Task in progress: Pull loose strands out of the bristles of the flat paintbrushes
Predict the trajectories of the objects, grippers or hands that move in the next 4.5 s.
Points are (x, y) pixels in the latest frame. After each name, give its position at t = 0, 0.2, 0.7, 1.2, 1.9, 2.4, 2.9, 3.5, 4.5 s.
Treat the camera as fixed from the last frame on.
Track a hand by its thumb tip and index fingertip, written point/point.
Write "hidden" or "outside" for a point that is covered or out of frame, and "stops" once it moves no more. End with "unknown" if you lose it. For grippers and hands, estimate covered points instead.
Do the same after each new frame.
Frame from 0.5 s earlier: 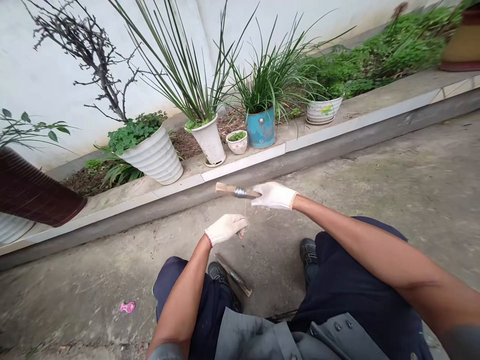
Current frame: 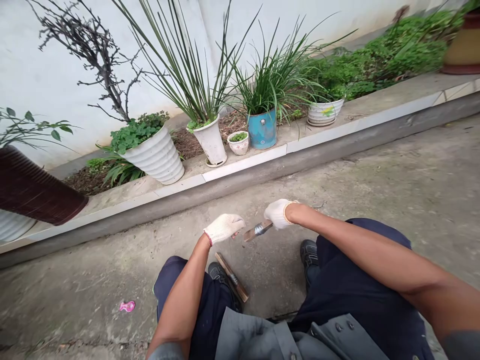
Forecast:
flat wooden brush-like stick with silver band: (260, 229) (260, 239) (243, 209) (262, 243) (255, 210) (257, 242) (257, 208) (248, 222) (249, 217)
right hand: (281, 228)/(277, 227) (281, 238)/(278, 234) (257, 219)/(259, 217) (284, 243)/(282, 238) (275, 213)/(271, 210) (280, 247)/(278, 240) (276, 211)/(273, 209) (265, 231)/(265, 227) (266, 222)/(264, 220)

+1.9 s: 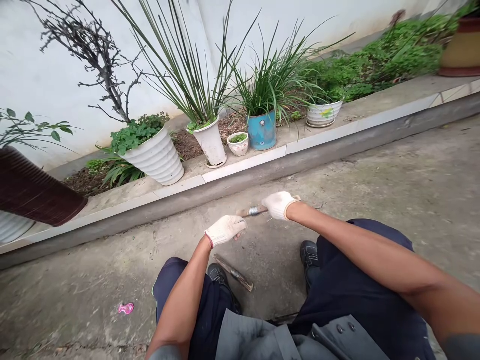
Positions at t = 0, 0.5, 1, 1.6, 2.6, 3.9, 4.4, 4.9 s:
flat wooden brush-like stick with silver band: (255, 211) (257, 243) (257, 209) (248, 223) (249, 217) (250, 220) (249, 215) (250, 209)
right hand: (275, 214)/(271, 211) (280, 247)/(278, 241) (277, 211)/(273, 210) (265, 232)/(266, 227) (266, 223)/(264, 221) (266, 226)/(265, 223) (264, 221)/(264, 218) (269, 212)/(267, 211)

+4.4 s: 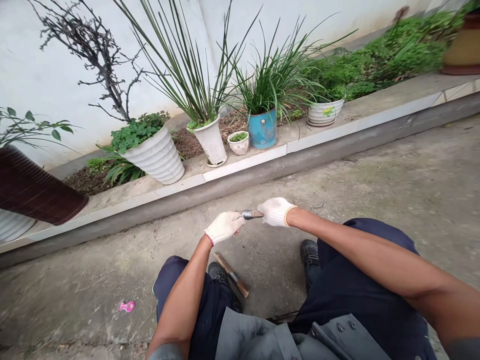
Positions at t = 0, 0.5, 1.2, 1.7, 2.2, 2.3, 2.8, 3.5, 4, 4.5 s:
flat wooden brush-like stick with silver band: (249, 214) (250, 208) (257, 233) (248, 210) (274, 276) (270, 275) (254, 221) (252, 217) (276, 267) (253, 204)
narrow wooden brush-like stick with dark metal band: (232, 275) (231, 275) (232, 275) (238, 292) (241, 293) (242, 292) (244, 291) (247, 295) (247, 298) (247, 295)
left hand: (243, 220)/(240, 231) (248, 232)/(246, 238) (248, 227)/(245, 235) (250, 244)/(254, 244) (259, 252)/(261, 260) (260, 252)/(262, 260) (266, 252)/(268, 259) (263, 246)/(266, 255) (252, 241)/(256, 247) (258, 244)/(259, 252)
right hand: (264, 220)/(264, 217) (269, 211)/(267, 210) (279, 240)/(278, 235) (266, 217)/(265, 215) (295, 275)/(289, 266) (299, 281)/(293, 272) (272, 232)/(269, 227) (268, 232)/(269, 229) (297, 267)/(293, 259) (267, 217)/(268, 215)

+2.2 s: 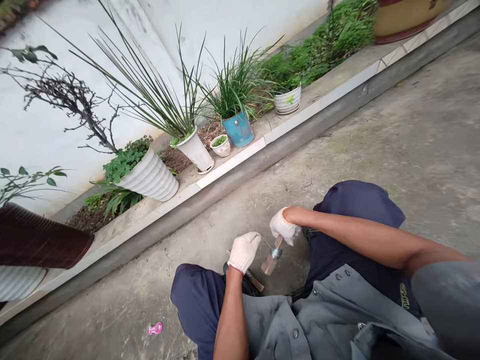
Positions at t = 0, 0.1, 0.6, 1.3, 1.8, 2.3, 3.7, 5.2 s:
flat wooden brush-like stick with silver band: (275, 254) (271, 254) (250, 213) (245, 209) (275, 246) (244, 198) (267, 245) (246, 202)
left hand: (258, 237)/(261, 244) (258, 237)/(262, 244) (265, 236)/(268, 242) (261, 232)/(265, 239) (250, 230)/(255, 234) (256, 231)/(259, 238) (250, 230)/(254, 237) (256, 234)/(260, 239)
right hand: (292, 248)/(286, 242) (294, 251)/(290, 246) (267, 217)/(264, 214) (261, 218)/(262, 215) (292, 241)/(288, 235) (258, 205)/(259, 203) (288, 244)/(285, 238) (261, 209)/(262, 206)

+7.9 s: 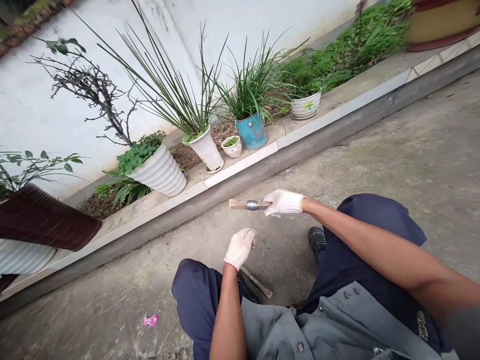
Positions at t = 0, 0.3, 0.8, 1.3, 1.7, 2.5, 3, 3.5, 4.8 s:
flat wooden brush-like stick with silver band: (253, 205) (269, 220) (253, 215) (269, 243) (248, 228) (266, 247) (243, 213) (273, 257) (244, 218)
narrow wooden brush-like stick with dark metal band: (256, 281) (252, 283) (245, 296) hidden hidden (250, 285) (247, 289) (244, 290) (243, 288)
left hand: (254, 232)/(259, 238) (254, 237)/(259, 244) (249, 235)/(255, 243) (251, 242)/(254, 245) (246, 239)/(253, 240) (252, 238)/(253, 248) (251, 236)/(254, 244) (259, 248)/(261, 252) (249, 229)/(252, 237)
right hand: (268, 215)/(271, 214) (287, 222)/(283, 218) (267, 228)/(270, 226) (290, 236)/(287, 237) (264, 239)/(269, 233) (288, 252)/(284, 242) (257, 221)/(258, 219) (291, 260)/(290, 251) (260, 230)/(262, 225)

